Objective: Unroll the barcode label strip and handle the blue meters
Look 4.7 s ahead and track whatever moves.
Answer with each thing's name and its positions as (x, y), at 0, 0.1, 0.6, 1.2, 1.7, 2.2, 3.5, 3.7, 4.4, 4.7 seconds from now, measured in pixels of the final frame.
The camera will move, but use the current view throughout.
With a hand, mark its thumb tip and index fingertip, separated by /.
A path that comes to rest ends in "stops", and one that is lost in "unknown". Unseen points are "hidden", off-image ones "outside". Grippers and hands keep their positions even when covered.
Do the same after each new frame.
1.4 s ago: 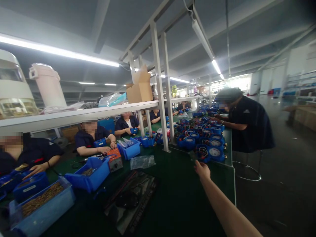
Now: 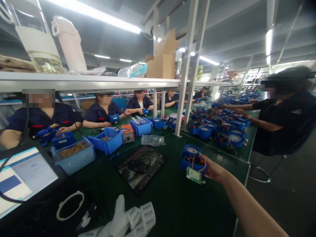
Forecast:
blue meter with green circuit board: (193, 161) (192, 162) (172, 181) (123, 230) hidden hidden hidden hidden hidden hidden

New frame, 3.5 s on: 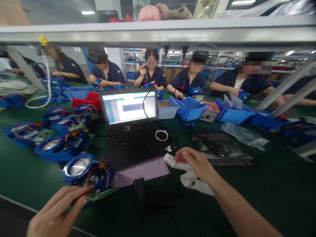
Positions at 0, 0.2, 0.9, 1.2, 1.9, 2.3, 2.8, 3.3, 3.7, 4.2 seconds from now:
white barcode label strip: (190, 176) (190, 176) (190, 176) (190, 176) (200, 174) (200, 173) (199, 173) (200, 172) (207, 172) (208, 164)
right hand: (182, 150)/(178, 157) (207, 148)/(199, 153) (237, 166)/(231, 167) (224, 170)/(218, 168) (218, 173)/(212, 167) (224, 173)/(218, 169) (222, 175)/(213, 165) (220, 175)/(214, 161) (220, 175)/(219, 160) (229, 177)/(223, 161)

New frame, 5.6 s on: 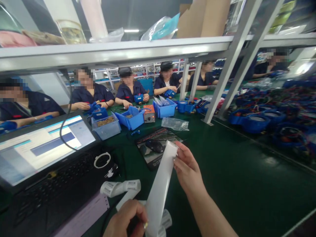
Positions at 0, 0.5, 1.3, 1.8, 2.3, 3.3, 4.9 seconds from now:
white barcode label strip: (159, 188) (164, 189) (156, 193) (140, 184) (134, 181) (147, 182) (128, 204)
right hand: (175, 159)/(176, 145) (190, 153)/(190, 140) (159, 182)/(154, 174) (156, 190)/(151, 196) (158, 188)/(153, 194) (162, 174)/(161, 163) unknown

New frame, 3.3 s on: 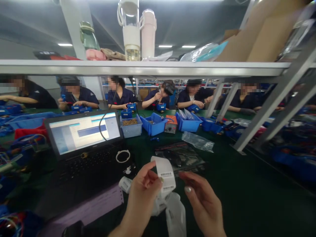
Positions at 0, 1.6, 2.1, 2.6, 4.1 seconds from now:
blue meter with green circuit board: (17, 225) (17, 225) outside outside outside
white barcode label strip: (167, 190) (145, 203) stops
small barcode sticker: hidden hidden hidden (103, 221) outside
left hand: (162, 179)/(157, 165) (81, 208)/(87, 188) outside outside outside

